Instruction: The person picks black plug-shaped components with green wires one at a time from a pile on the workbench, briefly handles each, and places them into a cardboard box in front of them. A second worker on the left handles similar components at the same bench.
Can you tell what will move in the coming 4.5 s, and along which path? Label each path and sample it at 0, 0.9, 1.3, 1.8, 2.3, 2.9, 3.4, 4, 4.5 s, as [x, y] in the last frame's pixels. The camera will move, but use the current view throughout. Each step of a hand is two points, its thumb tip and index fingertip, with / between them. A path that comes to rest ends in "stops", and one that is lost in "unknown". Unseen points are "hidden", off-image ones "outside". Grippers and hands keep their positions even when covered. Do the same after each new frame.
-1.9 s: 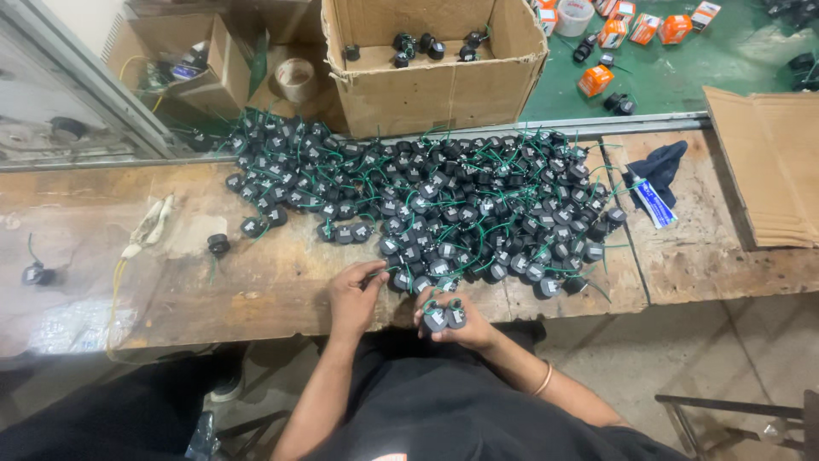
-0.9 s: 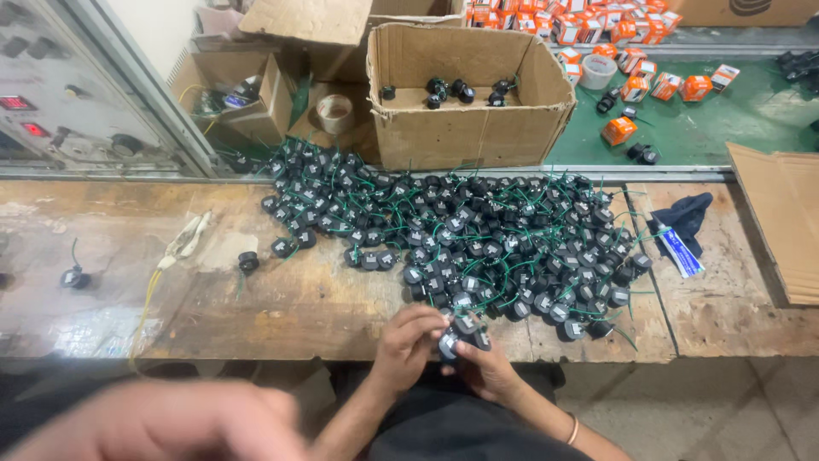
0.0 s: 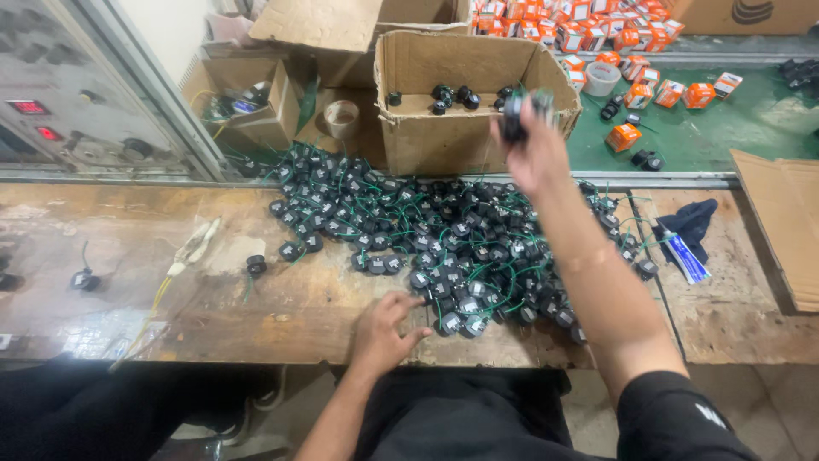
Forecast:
black component with green wire: hidden [417, 304] [405, 320] [452, 345] [449, 362] [454, 361] [462, 349] hidden hidden
black component with green wire: hidden hidden hidden hidden hidden [420, 296] [411, 293] [471, 358] [471, 375]
left hand: [429, 333]/[416, 301] [433, 316]/[428, 296] [415, 321]/[405, 308] [453, 340]/[452, 328] [437, 362]/[429, 352] [432, 301]/[421, 281] [425, 284]/[420, 281] [463, 341]/[466, 329] [476, 365]/[476, 351]
right hand: [527, 94]/[527, 85] [459, 359]/[450, 342] [457, 360]/[449, 347] [438, 364]/[438, 314] [433, 383]/[433, 361] [445, 368]/[438, 347] [445, 361]/[445, 325] [441, 363]/[447, 341] [442, 392]/[438, 357]

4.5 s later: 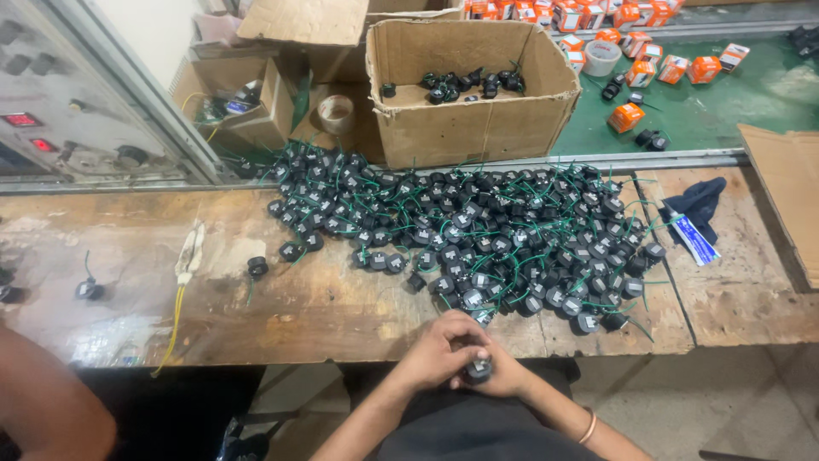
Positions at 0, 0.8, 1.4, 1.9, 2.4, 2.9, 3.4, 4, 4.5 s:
black component with green wire: [479, 366] [468, 354] [457, 343] [464, 350] [458, 347] [455, 357] stops
cluster of black components with green wires: [311, 196] [311, 196] [311, 196] [312, 200] [317, 202] [363, 270] [392, 283] stops
left hand: [483, 357]/[483, 343] [470, 342]/[463, 327] [280, 235]/[241, 220] [304, 152]/[268, 141] [304, 167]/[290, 157] [346, 231]/[331, 218] [348, 214]/[332, 203] [331, 148]/[293, 140] [326, 146]/[317, 138]
right hand: [450, 385]/[445, 349] [445, 369]/[443, 346] [451, 360]/[441, 315] [454, 357]/[444, 349] [449, 358]/[439, 346] [445, 372]/[437, 354] [439, 375]/[431, 357] stops

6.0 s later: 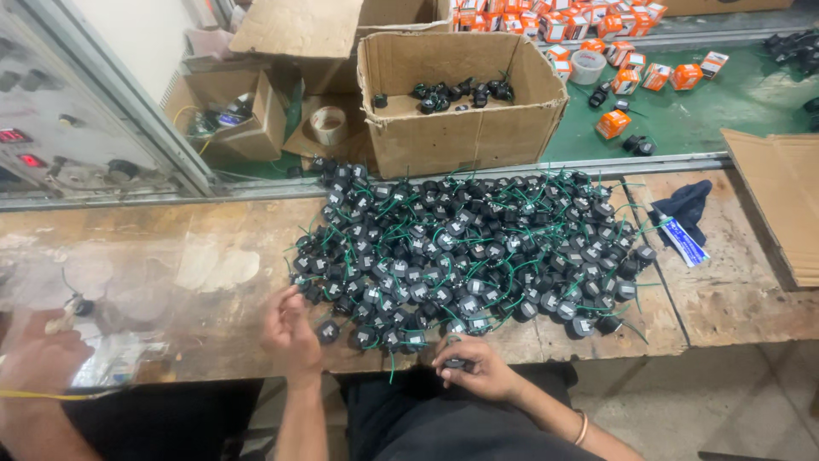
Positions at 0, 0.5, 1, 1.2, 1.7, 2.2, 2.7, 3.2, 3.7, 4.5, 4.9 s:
black component with green wire: [328, 332] [307, 327] [448, 341] [455, 341] [469, 367] [455, 382] [474, 357] [496, 385] [491, 369] [485, 394] [493, 395]
black component with green wire: hidden [322, 321] [322, 321] [322, 321] [322, 321] [322, 321] [319, 323] [312, 325] [448, 366] [462, 376] [465, 380]
left hand: [295, 298]/[296, 289] [317, 326]/[301, 306] [449, 341]/[449, 323] [442, 377]/[448, 328] [441, 348]/[447, 339] [456, 374]/[439, 373] [319, 335]/[312, 325] [317, 332]/[308, 315] [434, 379]/[440, 379] [453, 400]/[441, 386] [413, 391]/[400, 375]
right hand: [443, 372]/[436, 367] [451, 372]/[444, 362] [442, 356]/[436, 320] [456, 358]/[442, 327] [480, 378]/[459, 361] [462, 396]/[451, 364] [487, 375]/[469, 346] [500, 405]/[484, 373] [489, 394]/[465, 359] [464, 407]/[461, 374] [465, 406]/[461, 375]

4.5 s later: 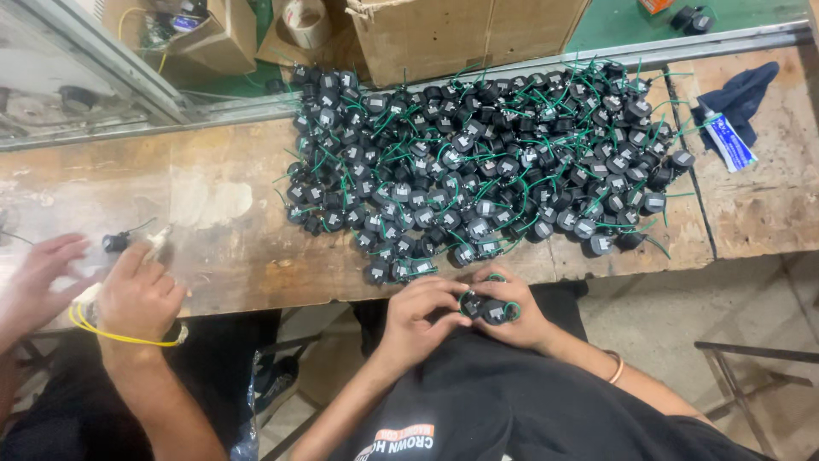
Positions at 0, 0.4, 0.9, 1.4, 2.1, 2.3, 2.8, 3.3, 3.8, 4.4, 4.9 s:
black component with green wire: [495, 311] [503, 312] [518, 289] [502, 284] [495, 283] [525, 125] hidden hidden hidden hidden hidden
black component with green wire: [471, 305] [475, 308] [495, 281] [483, 273] [471, 279] [498, 108] hidden hidden hidden hidden hidden
black component with green wire: [376, 273] [376, 273] [374, 275] [401, 292] [447, 294] [472, 120] hidden hidden hidden hidden hidden
black component with green wire: hidden hidden hidden hidden hidden [403, 271] [398, 276] [383, 269] [466, 291] [460, 290] [462, 302]
left hand: [463, 319]/[452, 307] [424, 313]/[410, 300] [386, 289]/[372, 278] [401, 283]/[403, 276] [427, 297]/[410, 289] [391, 284]/[392, 272] [404, 288]/[391, 279] [377, 271]/[377, 259] [449, 288]/[452, 279] [418, 286]/[403, 274] [458, 303]/[447, 301]
right hand: [474, 322]/[471, 293] [475, 322]/[471, 295] [496, 304]/[484, 271] [482, 296]/[465, 263] [462, 302]/[453, 271] [476, 137]/[482, 98] outside [467, 300]/[445, 281] [459, 306]/[449, 291] [448, 307]/[448, 283] [454, 316]/[445, 294]

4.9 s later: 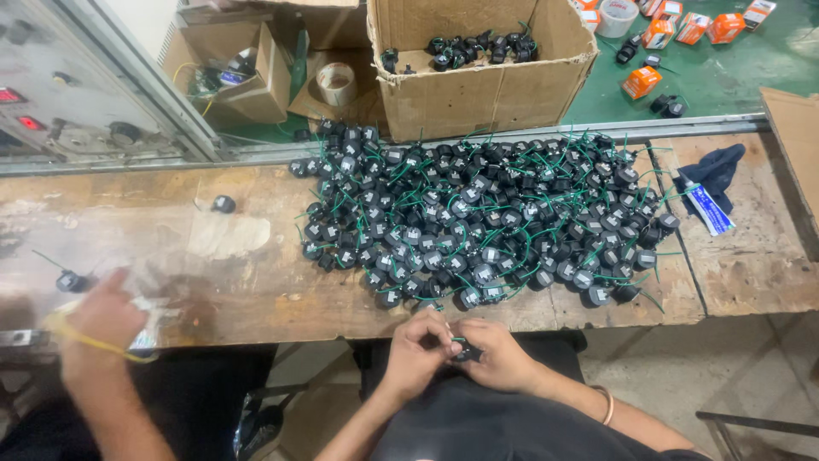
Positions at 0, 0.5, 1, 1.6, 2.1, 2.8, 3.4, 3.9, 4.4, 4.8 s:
black component with green wire: hidden hidden [340, 282] [450, 342] [464, 342] hidden hidden hidden hidden hidden
black component with green wire: [389, 296] [382, 301] [383, 308] [383, 308] [387, 313] [452, 345] [446, 365] [469, 351] [475, 348] [471, 344]
black component with green wire: hidden hidden hidden hidden hidden hidden hidden hidden [392, 289] [450, 341]
left hand: [459, 349]/[448, 346] [387, 305]/[381, 294] [331, 278]/[325, 266] [456, 345]/[437, 338] [388, 319]/[386, 300] [442, 331]/[449, 324] [443, 355]/[427, 344] [421, 321]/[414, 307] [391, 288]/[392, 280] [450, 326]/[456, 319]
right hand: [454, 363]/[446, 339] [457, 344]/[444, 327] [452, 347]/[443, 322] [448, 360]/[443, 337] [456, 358]/[446, 329] [442, 373]/[434, 331] [444, 387]/[438, 360] [444, 374]/[460, 355] [447, 369]/[462, 353] [447, 365]/[444, 334]

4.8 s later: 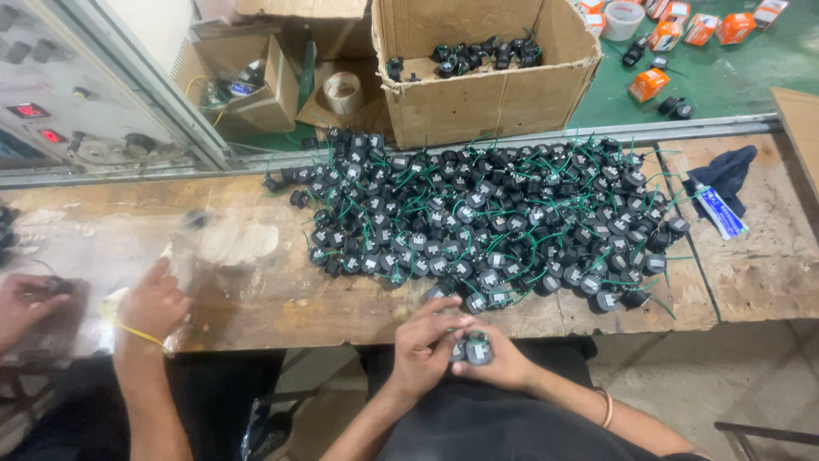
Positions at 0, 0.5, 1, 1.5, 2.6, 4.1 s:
black component with green wire: [479, 350] [478, 360] [500, 340] [501, 338] [485, 334] [489, 342]
black component with green wire: [457, 347] [454, 358] [475, 334] [474, 332] [464, 326] [467, 334]
black component with green wire: [436, 318] [436, 318] [436, 318] [430, 320] [451, 359] [458, 372]
left hand: [456, 332]/[462, 324] [449, 338]/[425, 342] [417, 318]/[413, 304] [442, 321]/[427, 309] [435, 337]/[442, 330] [464, 358]/[452, 350]
right hand: [454, 371]/[451, 340] [453, 376]/[449, 347] [468, 355]/[460, 330] [469, 353]/[464, 329] [465, 350]/[451, 322] [467, 357]/[455, 328]

